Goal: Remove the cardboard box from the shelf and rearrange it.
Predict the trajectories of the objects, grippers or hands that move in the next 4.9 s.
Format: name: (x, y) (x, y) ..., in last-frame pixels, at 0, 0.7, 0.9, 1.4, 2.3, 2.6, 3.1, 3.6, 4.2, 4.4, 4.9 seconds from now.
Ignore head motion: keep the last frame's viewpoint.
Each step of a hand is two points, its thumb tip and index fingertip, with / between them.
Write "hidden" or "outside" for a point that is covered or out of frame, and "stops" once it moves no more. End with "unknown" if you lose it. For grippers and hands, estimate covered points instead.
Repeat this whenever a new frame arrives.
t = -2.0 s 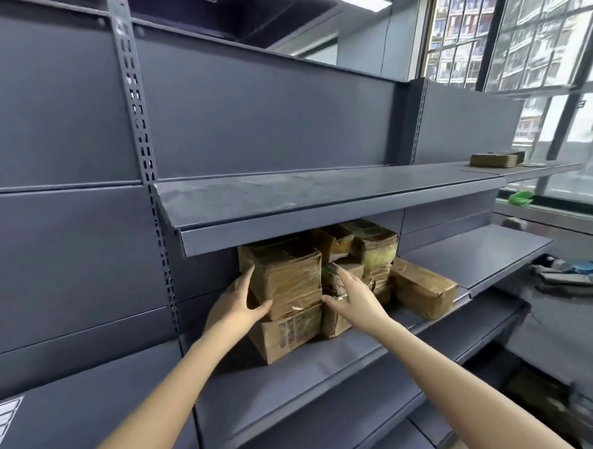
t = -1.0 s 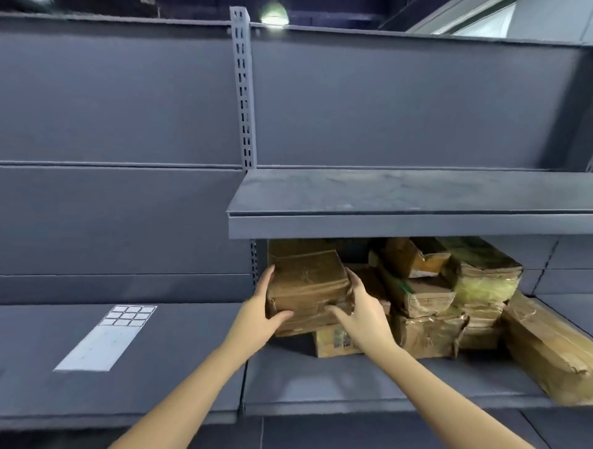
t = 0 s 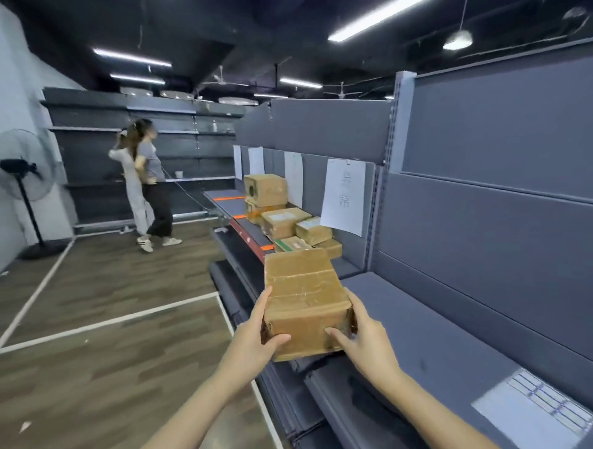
brown taped cardboard box with red-stamped label: (305, 303) (202, 227) (197, 213) (187, 195) (189, 175) (211, 169) (232, 163) (236, 161) (234, 159) (231, 156) (233, 154)
left hand: (290, 335)/(272, 282) (194, 245)/(180, 219) (191, 228)/(177, 205) (182, 206)/(173, 189) (182, 183)/(179, 169) (204, 175)/(202, 161) (225, 169)/(228, 160) (228, 159)/(235, 160) (232, 161)/(239, 163) (231, 158)/(235, 158) (226, 160)/(234, 154)
right hand: (325, 327)/(340, 282) (214, 238)/(223, 213) (208, 223)/(215, 202) (196, 203)/(199, 183) (193, 180)/(196, 171) (214, 175)/(216, 165) (230, 168)/(234, 159) (235, 169)/(238, 160) (222, 159)/(239, 162) (223, 157)/(234, 152) (231, 160)/(239, 154)

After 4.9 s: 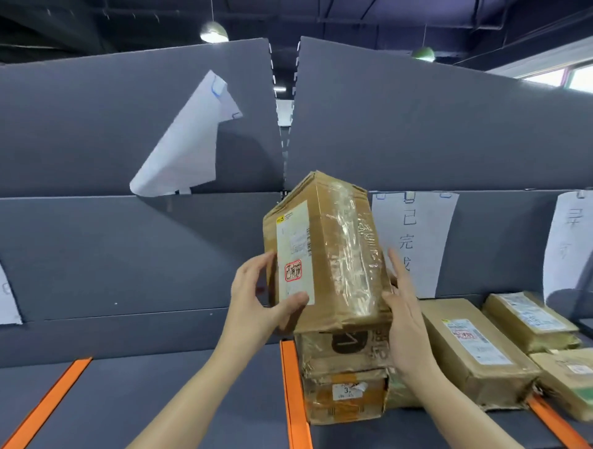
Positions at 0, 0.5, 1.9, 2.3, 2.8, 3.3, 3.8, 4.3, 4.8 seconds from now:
brown taped cardboard box with red-stamped label: (326, 255) (323, 267) (472, 289) (509, 296) (476, 316) (464, 311) (461, 308) stops
left hand: (316, 296)/(280, 252) (328, 309)/(262, 242) (480, 359)/(429, 263) (550, 343)/(500, 270) (510, 338)/(458, 291) (495, 326)/(451, 285) (491, 326)/(451, 287) (568, 333)/(546, 297) outside
right hand: (382, 287)/(384, 246) (378, 317)/(376, 259) (509, 363)/(526, 306) (560, 346)/(569, 299) (519, 341)/(514, 309) (502, 331)/(499, 305) (503, 328)/(512, 301) outside outside

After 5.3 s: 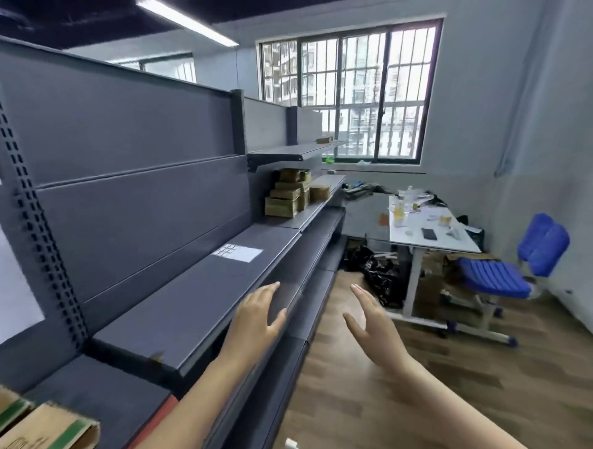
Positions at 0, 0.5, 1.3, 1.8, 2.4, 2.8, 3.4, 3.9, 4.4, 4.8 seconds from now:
cardboard box with yellow-green tape: hidden (303, 175) (303, 175) (303, 175) (303, 175) (303, 175) (304, 176) (315, 169) (332, 162) (333, 171)
left hand: (284, 307)/(278, 279) (327, 239)/(322, 224) (336, 191)/(333, 183) (339, 179)/(334, 173) (320, 176)/(315, 172) (310, 177)/(303, 172) (308, 177)/(299, 174) (319, 171)/(310, 167) (337, 170)/(334, 160) (341, 179)/(339, 167)
right hand: (344, 313)/(350, 285) (356, 241)/(359, 225) (351, 194)/(354, 186) (349, 178)/(350, 171) (329, 176)/(328, 170) (318, 174)/(315, 168) (310, 178)/(305, 171) (322, 171)/(317, 163) (341, 167)/(333, 157) (336, 179)/(330, 163)

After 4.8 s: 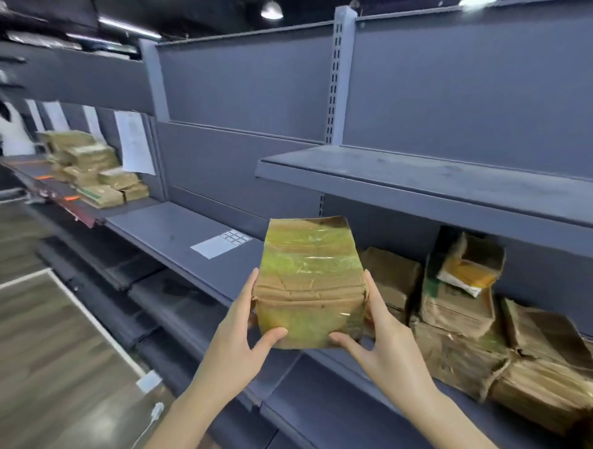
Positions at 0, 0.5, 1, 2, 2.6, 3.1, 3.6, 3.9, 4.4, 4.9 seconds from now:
cardboard box with yellow-green tape: (309, 282) (89, 234) (11, 210) outside outside outside outside outside outside outside
left hand: (288, 332)/(257, 266) (71, 268)/(26, 225) outside outside outside outside outside outside outside outside
right hand: (326, 335)/(371, 267) (112, 266)/(130, 210) (39, 229)/(53, 187) outside outside outside outside outside outside outside

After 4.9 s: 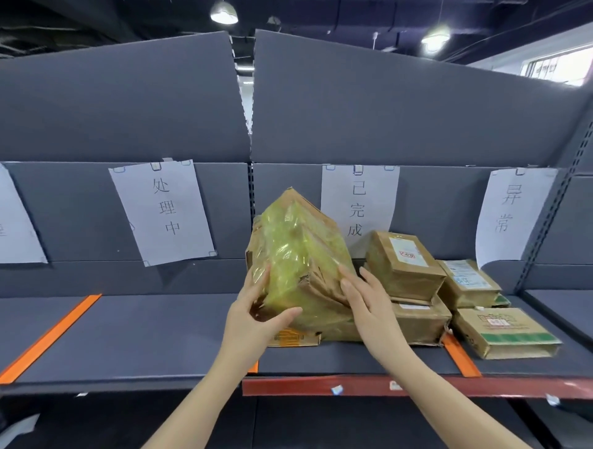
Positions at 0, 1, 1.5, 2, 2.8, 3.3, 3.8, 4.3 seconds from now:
cardboard box with yellow-green tape: (301, 262) (315, 256) (315, 258) (311, 264) (82, 338) outside outside outside
left hand: (302, 309)/(274, 264) (316, 307)/(280, 240) (300, 319)/(279, 256) (298, 324)/(274, 260) (90, 429)/(10, 364) outside outside outside
right hand: (340, 277)/(335, 263) (370, 285)/(361, 263) (325, 307)/(356, 249) (328, 328)/(359, 255) (126, 399)/(142, 304) outside outside outside

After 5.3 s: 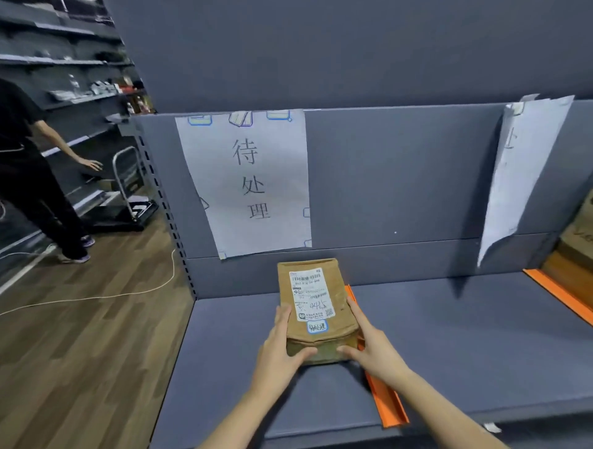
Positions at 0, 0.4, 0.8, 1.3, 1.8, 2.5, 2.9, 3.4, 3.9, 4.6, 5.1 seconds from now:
left hand: (314, 349)/(289, 301) (320, 346)/(292, 299) (328, 336)/(304, 292) (546, 331)/(543, 289) outside outside outside outside outside outside outside
right hand: (338, 350)/(345, 294) (342, 346)/(349, 292) (348, 340)/(359, 291) (586, 359)/outside outside outside outside outside outside outside outside

